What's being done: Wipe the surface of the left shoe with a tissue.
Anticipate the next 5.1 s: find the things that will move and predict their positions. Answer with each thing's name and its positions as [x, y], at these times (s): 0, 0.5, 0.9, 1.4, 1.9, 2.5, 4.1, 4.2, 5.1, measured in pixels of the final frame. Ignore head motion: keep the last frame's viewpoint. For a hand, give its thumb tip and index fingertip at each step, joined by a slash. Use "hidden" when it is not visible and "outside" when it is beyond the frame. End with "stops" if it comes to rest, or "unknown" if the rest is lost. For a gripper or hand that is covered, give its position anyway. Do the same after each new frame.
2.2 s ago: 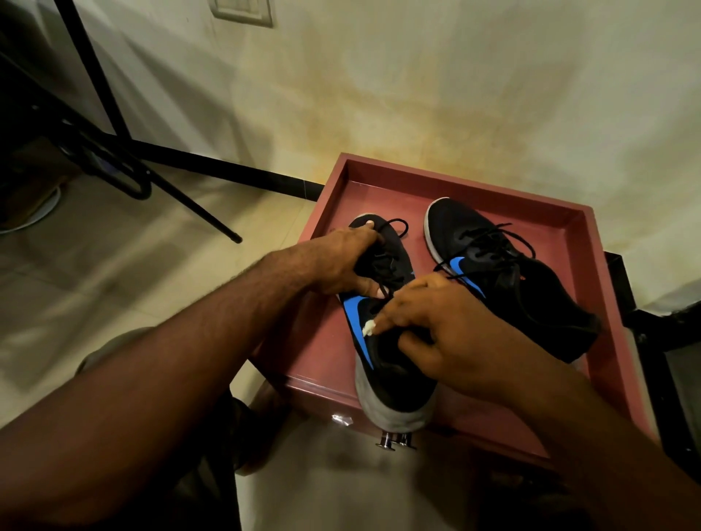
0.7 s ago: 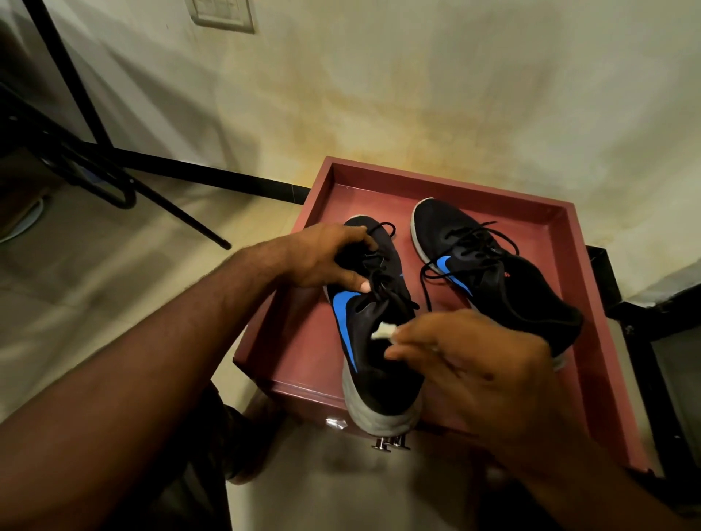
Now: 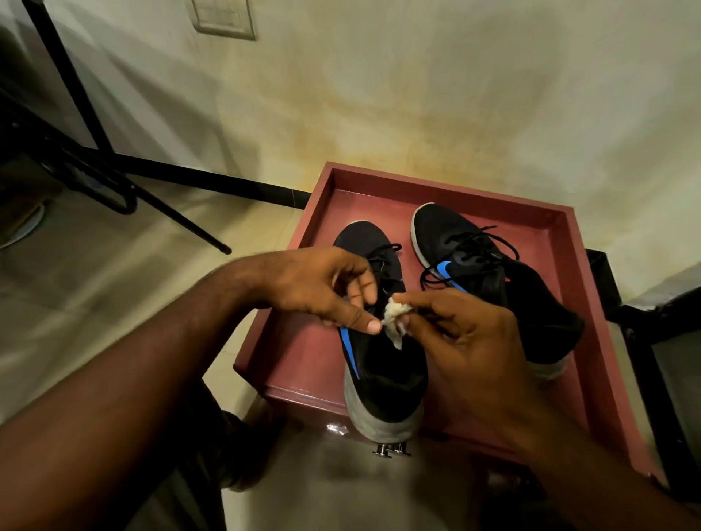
black sneaker with blue swoosh: [380, 345] [380, 345] [379, 335] [379, 322] [380, 307] [404, 248] [367, 271] stops
black sneaker with blue swoosh: [495, 282] [495, 282] [495, 282] [495, 282] [495, 282] [495, 282] [495, 282] [495, 282] [479, 277]
crumpled white tissue: [395, 320] [378, 328] [393, 318] [406, 314] [321, 210] [294, 169] hidden [499, 266] [511, 283]
left hand: [375, 328]/[368, 307] [364, 329]/[361, 316] [399, 334]/[373, 319] [394, 314]/[385, 304] [310, 222]/[337, 218] [297, 172]/[319, 164] unknown
right hand: [404, 317]/[401, 296] [403, 317]/[412, 284] [409, 318]/[410, 293] [405, 311]/[406, 290] [424, 301]/[427, 281] [460, 282]/[467, 258] unknown

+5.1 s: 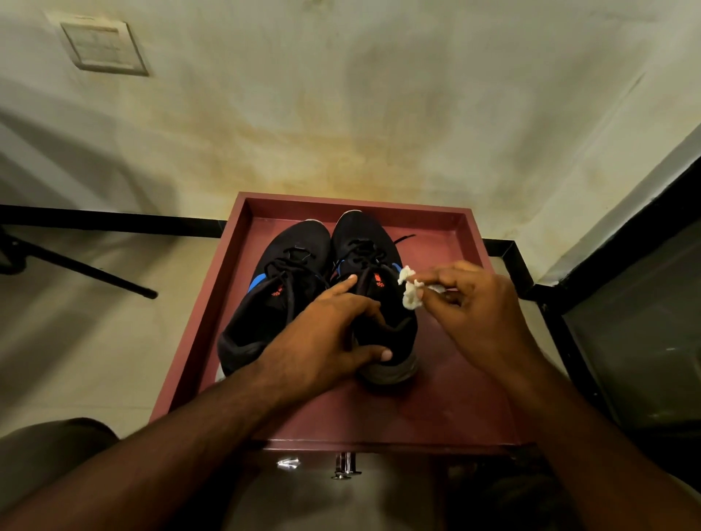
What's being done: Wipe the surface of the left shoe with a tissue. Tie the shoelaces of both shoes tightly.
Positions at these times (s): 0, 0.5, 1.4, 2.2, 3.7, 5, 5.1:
black sneaker with blue swoosh: [276, 298] [276, 298] [276, 298] [276, 298] [279, 318] [272, 354] [268, 354]
black sneaker with blue swoosh: [375, 290] [375, 291] [379, 290] [388, 291] [370, 315] stops
crumpled white tissue: [411, 289] [409, 313] [391, 317] [416, 310] [470, 360] stops
left hand: [386, 354]/[385, 319] [388, 355]/[384, 321] [392, 359]/[376, 304] [394, 357]/[382, 314] [291, 257]/[297, 261] [263, 179]/[289, 192] [264, 172]/[285, 174]
right hand: [422, 289]/[416, 276] [414, 310]/[412, 316] [401, 306]/[389, 316] [418, 300]/[416, 297] [303, 294]/[312, 313] [329, 204]/[369, 208] [316, 232]/[386, 227]

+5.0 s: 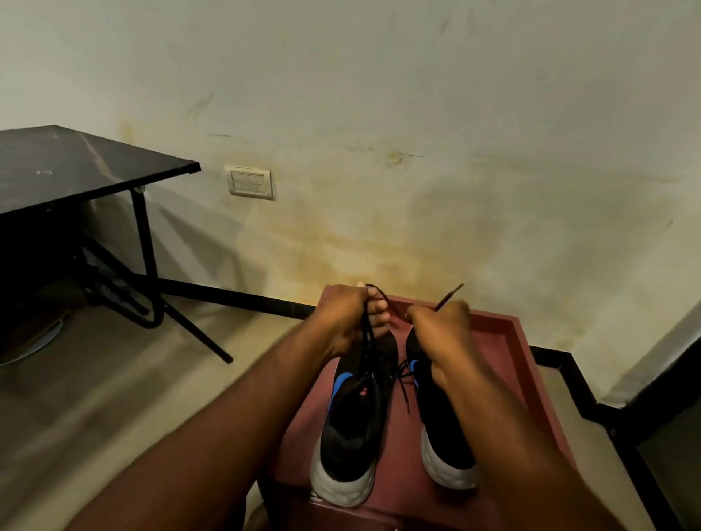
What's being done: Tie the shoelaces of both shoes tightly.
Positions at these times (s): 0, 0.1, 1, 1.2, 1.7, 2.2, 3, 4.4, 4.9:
left hand: [362, 284]/[378, 295] [362, 280]/[376, 282] [366, 343]/[367, 346] [380, 344]/[385, 334] [377, 361]/[388, 346] [362, 356]/[367, 354] [359, 346]/[358, 368] [369, 345]/[370, 335] [372, 356]/[362, 336]
right hand: [405, 305]/[431, 310] [393, 324]/[444, 326] [378, 351]/[380, 355] [365, 360]/[354, 359] [385, 353]/[397, 338] [384, 373]/[374, 373] [425, 332]/[417, 344] [402, 350]/[384, 347] [390, 354]/[389, 346]

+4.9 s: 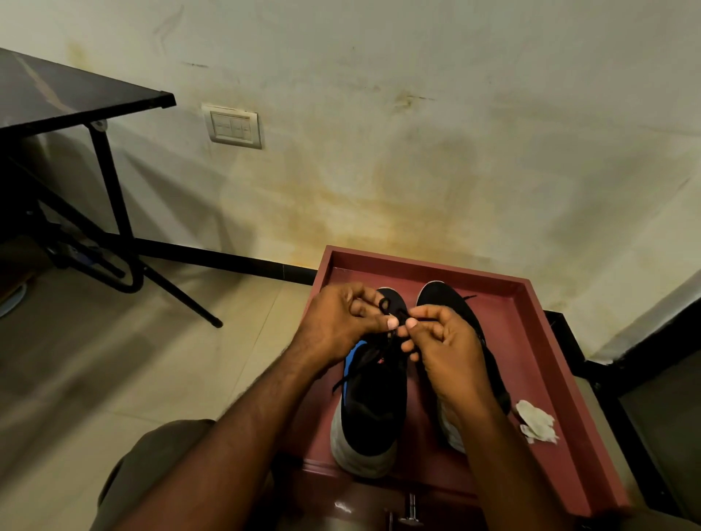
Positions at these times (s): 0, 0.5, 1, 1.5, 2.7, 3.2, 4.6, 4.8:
black sneaker with blue swoosh: [372, 381] [373, 382] [370, 380] [371, 379] [411, 376] stops
black sneaker with blue swoosh: [460, 361] [460, 361] [460, 361] [460, 361] [528, 340] [550, 333] [529, 348] [531, 349]
left hand: [394, 324]/[381, 302] [396, 321]/[380, 302] [379, 314]/[385, 336] [339, 331]/[332, 331] [467, 325]/[451, 331] [472, 272]/[464, 255] [451, 311]/[446, 315] [461, 306]/[453, 324]
right hand: [411, 321]/[410, 313] [403, 324]/[410, 317] [404, 325]/[394, 317] [423, 362]/[436, 370] [476, 312]/[473, 309] [478, 310]/[478, 311] [473, 333]/[468, 329] [457, 337]/[450, 322]

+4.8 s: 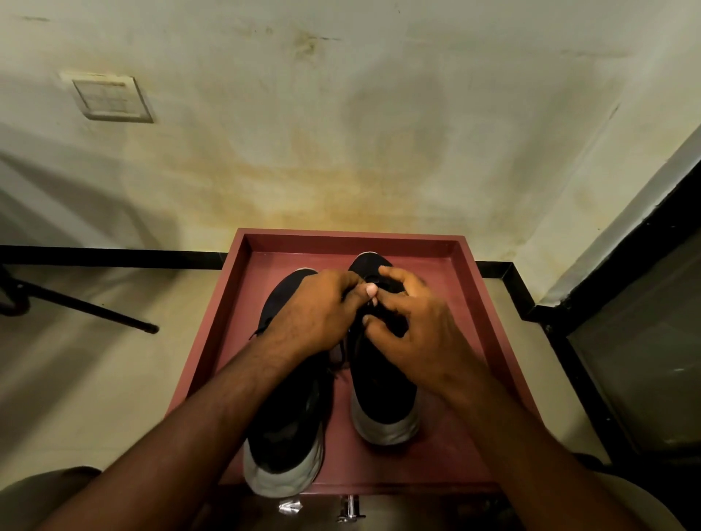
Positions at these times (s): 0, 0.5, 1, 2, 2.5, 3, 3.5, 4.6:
black sneaker with blue swoosh: [294, 385] [294, 385] [294, 385] [294, 385] [294, 385] [294, 385] [294, 385] [295, 312]
black sneaker with blue swoosh: [380, 356] [376, 348] [392, 347] [396, 349] [386, 356] [384, 355] [384, 352] [346, 303]
left hand: [372, 282]/[367, 304] [366, 278]/[359, 306] [376, 287]/[365, 306] [393, 307]/[370, 275] [381, 308]/[378, 297] [372, 294]/[381, 315] [338, 318]/[335, 309] [311, 367]/[306, 361]
right hand: [370, 319]/[363, 302] [458, 261]/[459, 291] [409, 286]/[404, 306] [393, 300]/[402, 284] [385, 318]/[387, 285] [401, 299]/[384, 295] [424, 337]/[435, 343] [355, 385]/[363, 351]

